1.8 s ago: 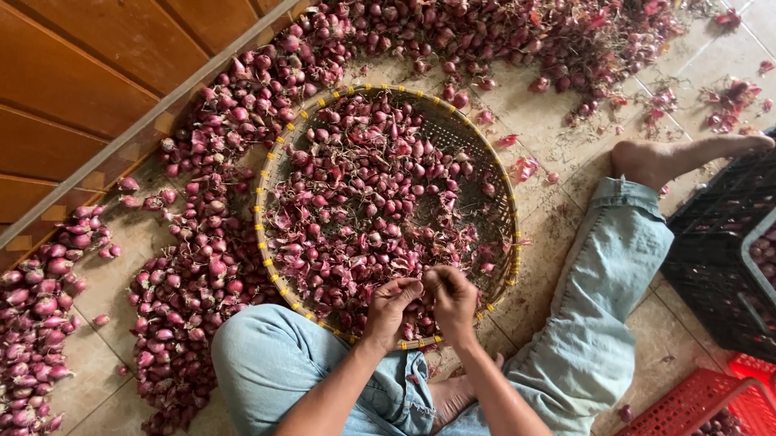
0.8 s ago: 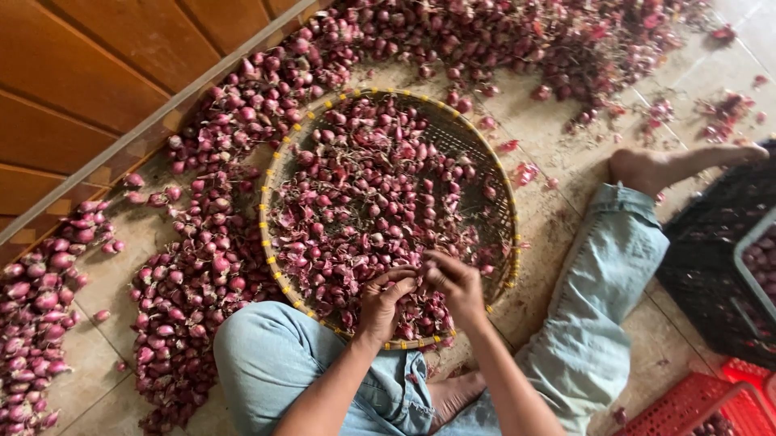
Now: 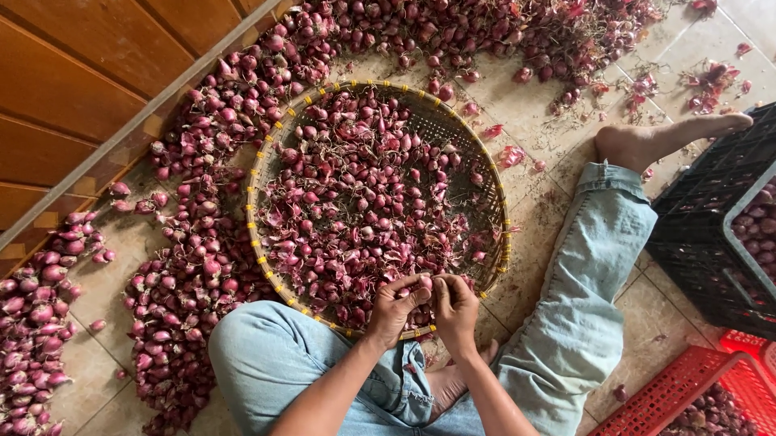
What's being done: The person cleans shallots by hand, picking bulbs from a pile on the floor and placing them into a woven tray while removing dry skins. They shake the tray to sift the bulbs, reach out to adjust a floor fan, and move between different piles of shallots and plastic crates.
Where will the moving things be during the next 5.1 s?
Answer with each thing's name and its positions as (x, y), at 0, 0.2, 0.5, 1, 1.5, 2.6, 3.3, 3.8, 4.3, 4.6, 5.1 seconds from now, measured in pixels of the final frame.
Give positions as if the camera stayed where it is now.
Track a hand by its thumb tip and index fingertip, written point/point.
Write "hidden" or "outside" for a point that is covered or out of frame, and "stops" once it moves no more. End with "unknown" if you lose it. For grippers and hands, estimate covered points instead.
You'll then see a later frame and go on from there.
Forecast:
handful of red shallots: (445, 303) (446, 299) (441, 306) (448, 310) (445, 311) (432, 327) (768, 244) hidden hidden hidden hidden
left hand: (432, 289)/(429, 277) (419, 283)/(423, 278) (418, 283)/(421, 287) (434, 297)/(432, 289) (423, 289)/(424, 286) (453, 325)/(448, 303) (444, 319)/(458, 285) (352, 229)/(346, 204) (357, 258)/(353, 244) (394, 294)/(396, 290) (394, 260)/(392, 247)
right hand: (439, 278)/(432, 278) (442, 279)/(437, 270) (425, 292)/(421, 276) (439, 284)/(440, 298) (432, 287)/(428, 284) (430, 294)/(417, 301) outside/(767, 213) (572, 245)/(561, 243) (463, 286)/(461, 272) (458, 283)/(458, 272) (463, 272)/(462, 258)

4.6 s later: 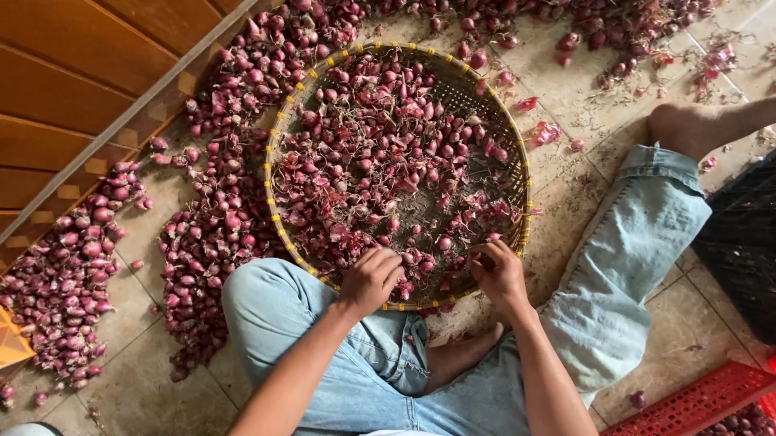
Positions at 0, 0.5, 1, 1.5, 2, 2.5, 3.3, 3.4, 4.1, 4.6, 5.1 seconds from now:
handful of red shallots: hidden hidden (425, 289) (433, 293) (436, 298) (438, 296) (433, 284) (434, 285) (475, 281) (470, 277) (448, 284)
left hand: (402, 266)/(404, 262) (406, 232)/(405, 219) (413, 262)/(418, 266) (427, 278)/(423, 272) (423, 289)/(419, 283) (401, 266)/(406, 264) (432, 278)/(436, 266) (429, 285)/(435, 272) (407, 286)/(403, 279) (411, 266)/(407, 272) (423, 273)/(423, 259)
right hand: (469, 262)/(470, 251) (474, 251)/(475, 237) (408, 283)/(411, 259) (424, 279)/(425, 278) (437, 276)/(428, 271) (436, 281)/(431, 274) (429, 276)/(426, 273) (429, 277)/(427, 274) (471, 266)/(467, 259) (459, 259)/(454, 256) (438, 274)/(434, 265)

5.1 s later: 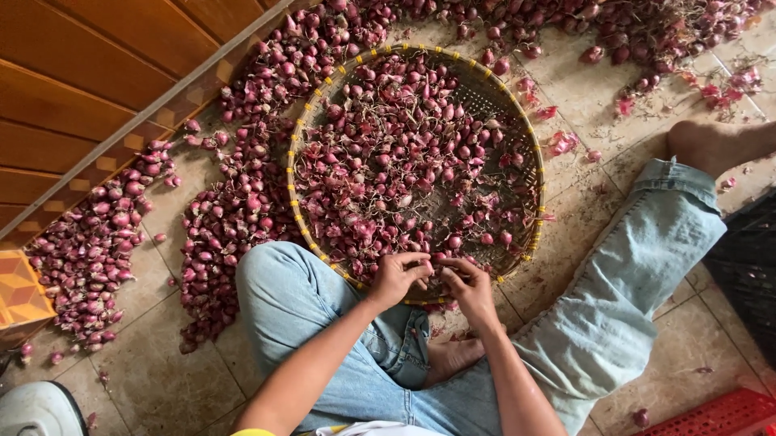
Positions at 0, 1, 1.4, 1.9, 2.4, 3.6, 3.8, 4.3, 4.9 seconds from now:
handful of red shallots: (453, 281) (469, 282) (484, 275) (488, 277) (466, 281) (446, 288) (443, 287) (446, 286) (450, 287)
left hand: (430, 268)/(431, 255) (442, 255)/(422, 217) (448, 289)/(447, 273) (478, 211)/(481, 207) (434, 231)/(438, 236) (437, 265)/(436, 264) (434, 262)/(435, 264) (441, 275)/(441, 265) (445, 281)/(440, 266)
right hand: (445, 270)/(441, 261) (468, 262)/(467, 253) (491, 255)/(489, 250) (491, 255)/(492, 249) (460, 262)/(460, 253) (440, 269)/(438, 273) (441, 268)/(438, 274) (440, 267)/(435, 261) (446, 266)/(445, 269)

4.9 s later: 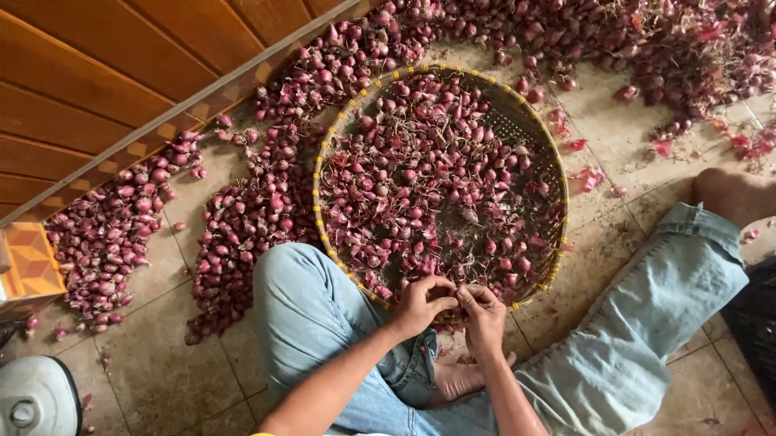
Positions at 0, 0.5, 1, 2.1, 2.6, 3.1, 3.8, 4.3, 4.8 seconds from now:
handful of red shallots: (464, 309) (464, 309) (472, 306) (493, 304) (499, 303) (514, 305) (499, 316) (477, 312) (473, 309)
left hand: (462, 303)/(457, 287) (460, 306)/(455, 299) (452, 295)/(452, 289) (475, 277)/(481, 250) (404, 242)/(401, 255) (416, 234)/(415, 226) (497, 298)/(493, 289) (472, 289)/(472, 285) (445, 289)/(453, 290)
right hand: (462, 287)/(461, 290) (461, 288)/(457, 296) (489, 279)/(465, 297) (504, 282)/(504, 284) (522, 275)/(514, 298) (535, 280)/(528, 276) (522, 284)/(501, 293) (479, 288)/(469, 282) (457, 303)/(460, 303)

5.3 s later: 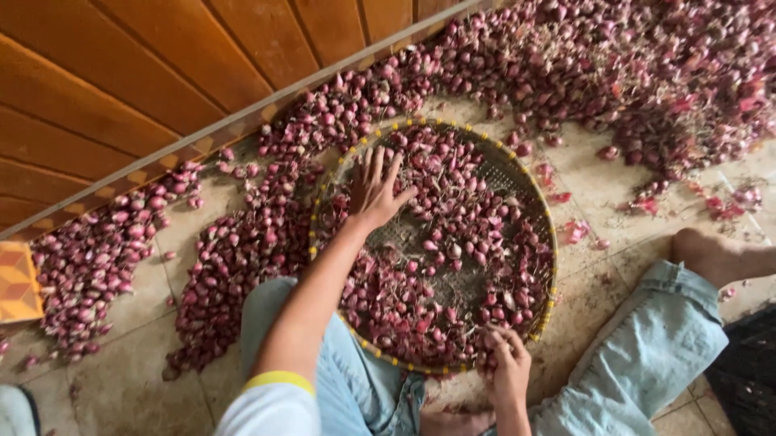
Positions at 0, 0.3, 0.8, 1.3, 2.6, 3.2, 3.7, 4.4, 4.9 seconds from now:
handful of red shallots: (490, 356) (494, 352) (498, 357) (497, 353) (477, 349) (455, 358) (477, 355) (469, 349) (476, 350)
left hand: (419, 191)/(399, 152) (497, 240)/(491, 193) (431, 358)/(438, 340) (491, 235)/(487, 198) (455, 304)/(453, 312) (448, 330)/(438, 335) (433, 295)/(426, 310) (454, 334)/(461, 325) (429, 308)/(437, 302)
right hand: (494, 334)/(488, 331) (497, 332)/(492, 328) (499, 335)/(496, 330) (499, 329)/(496, 327) (464, 333)/(464, 319) (434, 348)/(437, 339) (460, 341)/(463, 336) (465, 331)/(460, 325) (464, 336)/(465, 324)

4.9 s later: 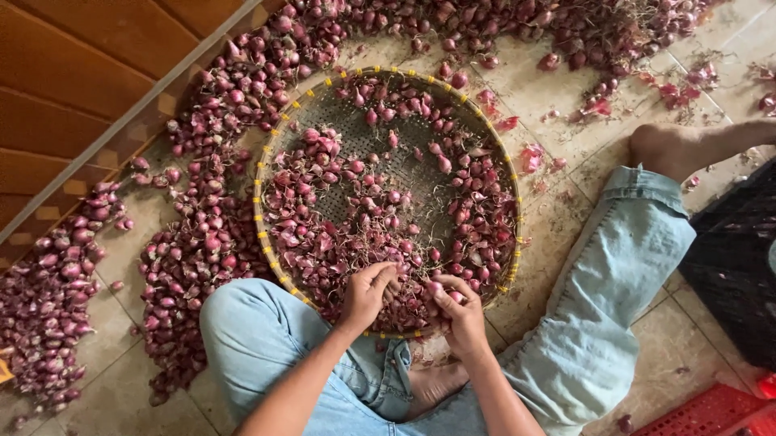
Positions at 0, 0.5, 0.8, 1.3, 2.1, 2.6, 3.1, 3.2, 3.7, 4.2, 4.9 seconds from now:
handful of red shallots: (446, 303) (448, 301) (455, 311) (445, 300) (447, 308) (436, 307) (427, 312) (427, 311) (430, 305) (424, 311) (452, 297)
left hand: (392, 272)/(400, 265) (394, 272)/(398, 257) (357, 229)/(359, 224) (370, 199)/(378, 202) (375, 260)/(382, 245) (384, 270)/(396, 266) (406, 290)/(409, 288) (406, 290)/(409, 289) (394, 282)/(401, 270) (405, 297)/(408, 291) (388, 199)/(383, 199)
right hand: (432, 292)/(432, 279) (426, 296)/(433, 279) (452, 285)/(445, 291) (451, 288)/(438, 281) (439, 288)/(442, 291) (419, 294)/(417, 292) (406, 302)/(409, 290) (406, 303)/(409, 294) (422, 294)/(418, 284) (407, 305)/(406, 287) (449, 287)/(452, 276)

